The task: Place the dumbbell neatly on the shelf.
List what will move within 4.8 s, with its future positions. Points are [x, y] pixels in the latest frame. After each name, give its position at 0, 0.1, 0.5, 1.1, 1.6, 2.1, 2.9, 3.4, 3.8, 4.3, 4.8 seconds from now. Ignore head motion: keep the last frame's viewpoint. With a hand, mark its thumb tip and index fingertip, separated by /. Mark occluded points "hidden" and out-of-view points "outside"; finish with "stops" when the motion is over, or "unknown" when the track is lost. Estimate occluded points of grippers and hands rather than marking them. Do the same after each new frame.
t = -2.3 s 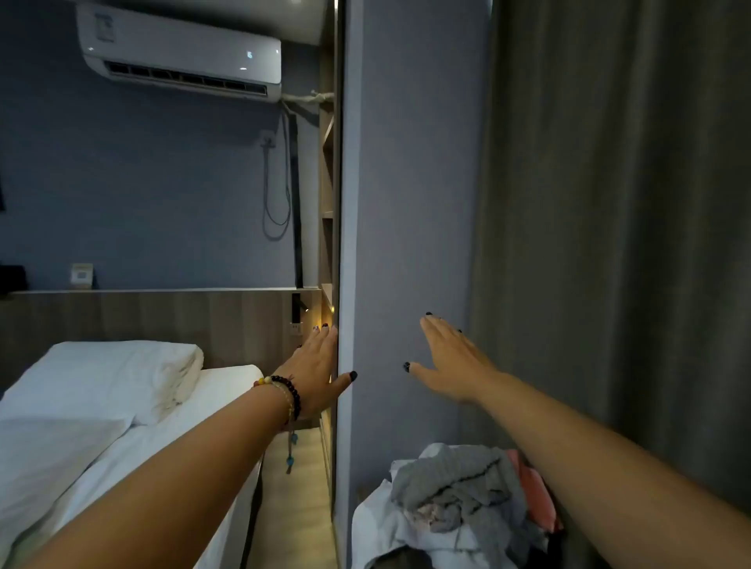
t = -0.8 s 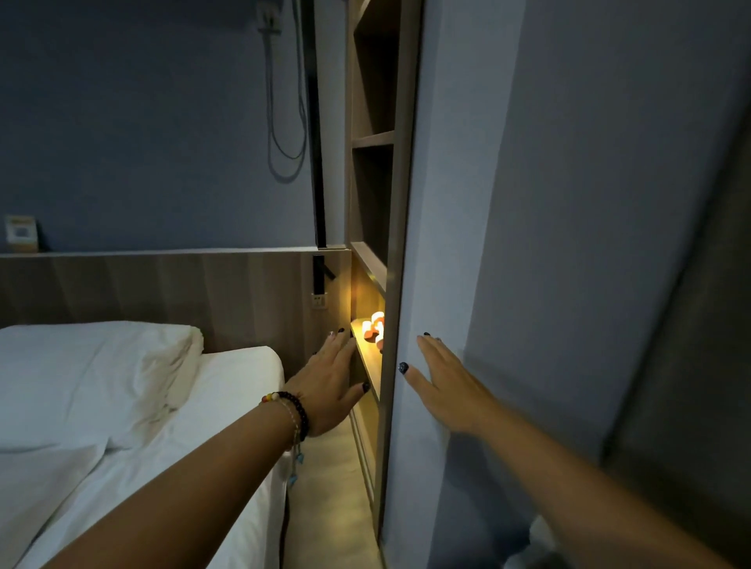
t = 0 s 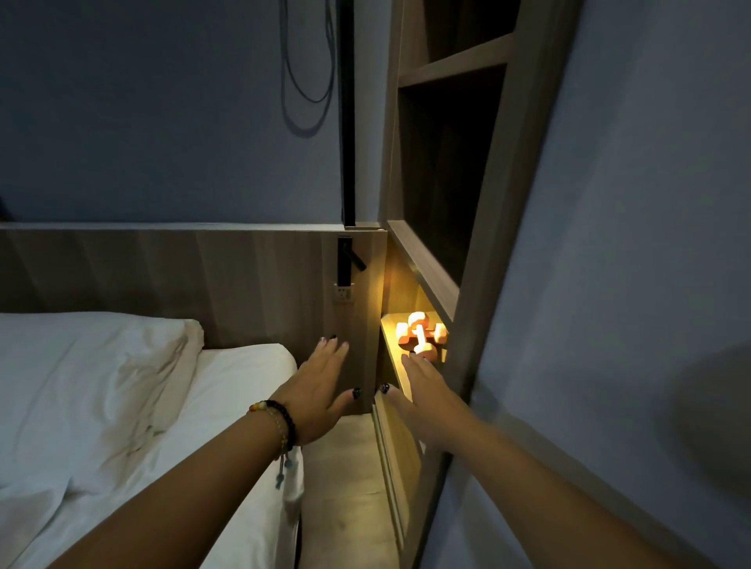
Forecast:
left hand: [356, 383]/[347, 334] [344, 362]/[336, 320] [334, 331]/[329, 299] [339, 292]/[334, 267] [372, 287]/[377, 271] [382, 318]/[391, 303] [362, 327]/[372, 308] [394, 331]/[406, 310] [408, 336]/[413, 321] [408, 342]/[412, 323] [407, 342]/[409, 327]
right hand: [384, 384]/[401, 349] [373, 363]/[389, 331] [355, 344]/[364, 313] [361, 304]/[363, 283] [388, 295]/[397, 280] [392, 321]/[404, 308] [371, 342]/[388, 335] [415, 337]/[432, 331] [420, 342]/[430, 339] [423, 342]/[434, 342] [431, 356]/[438, 368]

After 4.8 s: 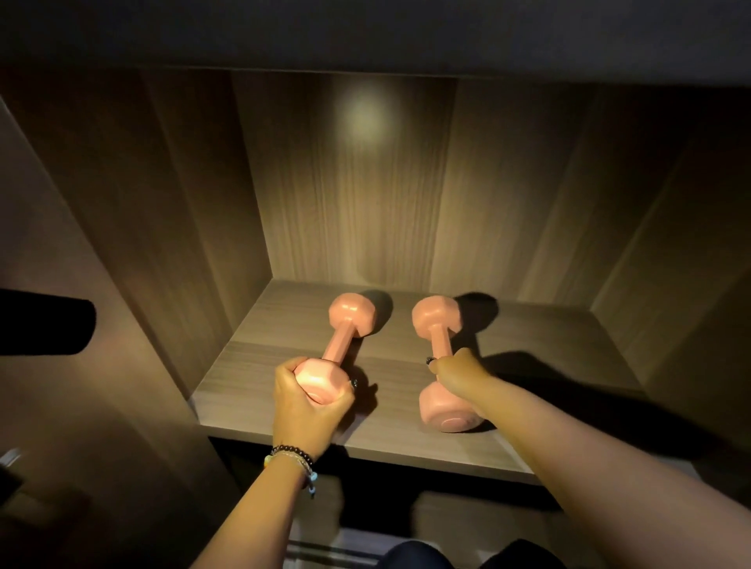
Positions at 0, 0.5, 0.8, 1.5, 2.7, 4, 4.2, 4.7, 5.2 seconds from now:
pink dumbbell: [339, 344] [339, 346] [332, 350] [278, 323] [271, 287] stops
pink dumbbell: [442, 351] [434, 355] [416, 343] [416, 343] [416, 343] [443, 359] [427, 356] [365, 347] [325, 300]
left hand: [358, 389]/[312, 362] [357, 397]/[306, 351] [345, 402]/[308, 370] [247, 368]/[245, 340] [246, 359]/[245, 320] [467, 417]/[452, 365] [442, 414]/[423, 375] [375, 358]/[367, 356] [332, 296]/[321, 290]
right hand: [430, 358]/[446, 362] [423, 356]/[439, 353] [389, 374]/[385, 338] [310, 417]/[316, 368] [309, 415]/[325, 365] [495, 384]/[486, 361] [474, 399]/[464, 378] [394, 396]/[385, 369] [377, 417]/[384, 389]

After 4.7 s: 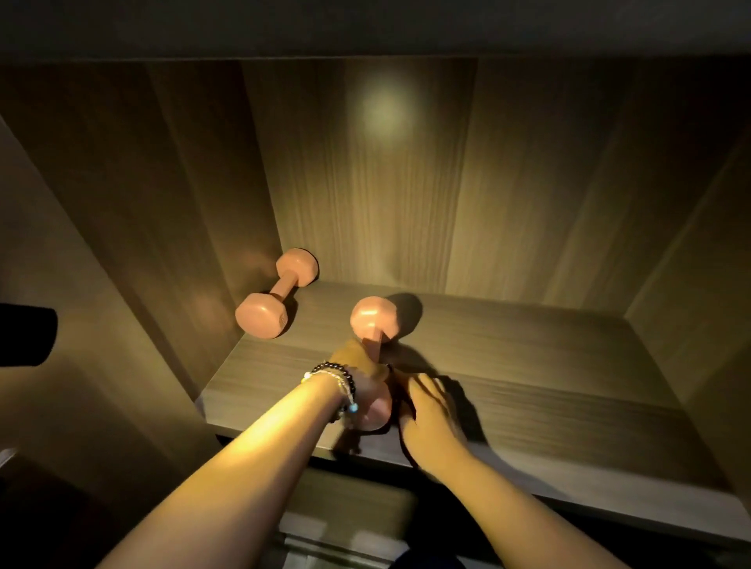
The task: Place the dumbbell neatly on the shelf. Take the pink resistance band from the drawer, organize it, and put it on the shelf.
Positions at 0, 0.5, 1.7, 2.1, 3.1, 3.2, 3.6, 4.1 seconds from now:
pink dumbbell: [372, 352] [335, 301] [322, 291] [324, 292] [324, 292] [324, 292] [324, 292] hidden
left hand: [383, 364]/[375, 361] [341, 298]/[332, 290] [347, 343]/[322, 296] [361, 351]/[330, 291] outside outside outside outside
right hand: [401, 404]/[394, 375] [385, 424]/[394, 395] [387, 409]/[392, 394] [396, 402]/[424, 346] outside outside outside outside

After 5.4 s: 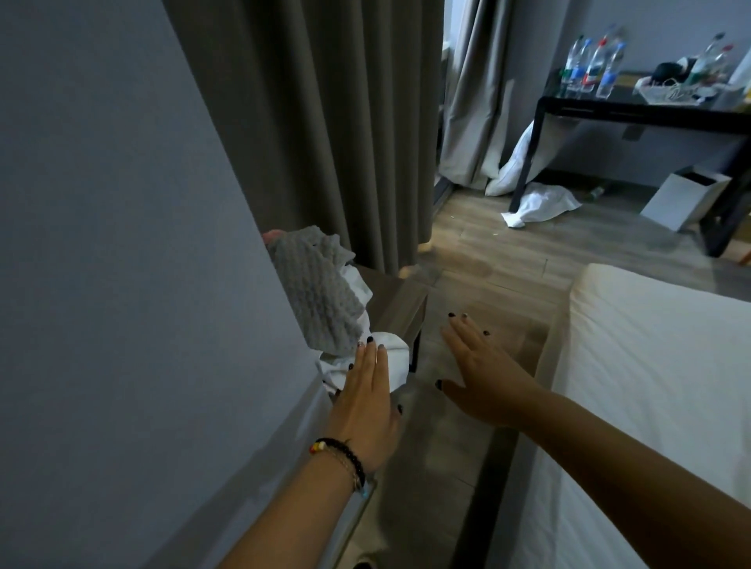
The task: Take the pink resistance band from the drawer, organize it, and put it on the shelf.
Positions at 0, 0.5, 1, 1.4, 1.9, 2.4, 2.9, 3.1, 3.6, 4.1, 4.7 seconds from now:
white towel: [378, 355] [378, 355] [378, 355] [378, 355] [378, 355] [378, 355] [362, 369] [351, 366] [375, 357] [382, 352] [413, 345]
wooden drawer with black handle: [417, 323] [417, 323] [417, 323] [417, 323] [417, 323] [417, 323] [417, 323] [411, 341] [417, 350] [441, 366] [471, 376]
left hand: [397, 393]/[374, 337] [391, 315]/[373, 277] [373, 284]/[344, 260] [352, 265]/[318, 250] [383, 295]/[351, 266] [416, 361]/[394, 332] [393, 391]/[384, 374] [349, 377]/[334, 378] [394, 380]/[373, 356] [380, 355]/[367, 353] [423, 352]/[416, 344]
right hand: [433, 377]/[440, 316] [433, 298]/[438, 253] [426, 241]/[415, 212] [390, 242]/[375, 216] [401, 267]/[380, 249] [420, 317]/[398, 306] [422, 360]/[401, 352] [421, 365]/[398, 355] [429, 372]/[405, 360] [457, 384]/[440, 381] [454, 353]/[443, 353]

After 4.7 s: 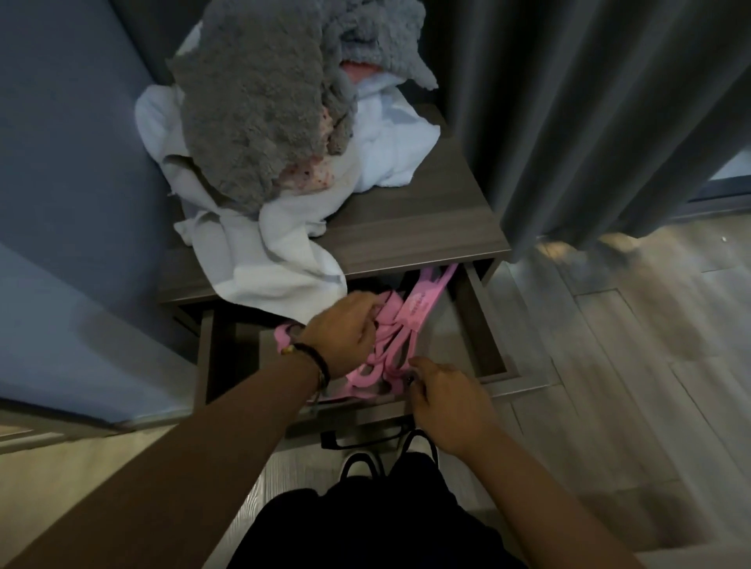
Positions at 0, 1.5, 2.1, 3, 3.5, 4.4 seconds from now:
folded pink resistance band with sleeve: [417, 309] [475, 340] [474, 334] [479, 288] [504, 314] [523, 332]
pink band with heart-shaped handles: [366, 373] [371, 380] [376, 362] [432, 298] [443, 340] [461, 374]
pink band with heart-shaped handles: [287, 340] [287, 340] [287, 340] [287, 340] [336, 395] [325, 383]
left hand: [372, 322]/[380, 303] [372, 349]/[373, 331] [363, 362]/[359, 368] [426, 227]/[451, 231] [318, 362]/[331, 365] [316, 382]/[301, 367]
right hand: [412, 376]/[403, 357] [478, 355]/[484, 335] [474, 359]/[483, 342] [416, 325]/[449, 289] [460, 333]/[489, 316] [475, 369]/[491, 345]

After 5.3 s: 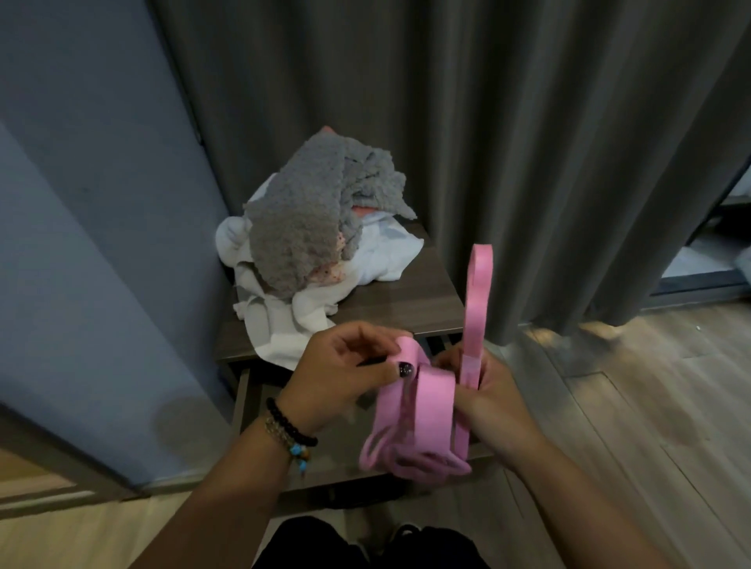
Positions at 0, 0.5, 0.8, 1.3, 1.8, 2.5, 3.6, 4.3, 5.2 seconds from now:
white towel: [287, 320] [287, 320] [287, 320] [287, 320] [287, 320] [304, 315] [304, 325] stops
wooden drawer with black handle: [358, 479] [358, 479] [364, 484] [355, 451] [351, 421] [352, 382] [345, 356] stops
folded pink resistance band with sleeve: [472, 358] [510, 349] [593, 342] [563, 388] [503, 385] [488, 370] [458, 360] [464, 362] [342, 54]
pink band with heart-shaped handles: [434, 411] [462, 409] [547, 419] [539, 456] [490, 441] [465, 418] [424, 405] [416, 375] [303, 93]
pink band with heart-shaped handles: [394, 393] [437, 397] [509, 406] [488, 408] [456, 415] [438, 389] [402, 383] [359, 367] [210, 92]
left hand: [403, 377]/[391, 353] [345, 392]/[343, 376] [399, 450]/[364, 410] [373, 458]/[343, 403] [370, 425]/[344, 359] [354, 380]/[347, 341] [376, 364]/[386, 351] [353, 355]/[360, 354] [196, 54]/[204, 73]
right hand: [426, 384]/[432, 370] [460, 364]/[474, 366] [534, 356]/[549, 359] [517, 408]/[535, 391] [468, 404]/[480, 391] [451, 382]/[466, 379] [418, 370]/[428, 367] [423, 368]/[432, 355] [306, 80]/[299, 67]

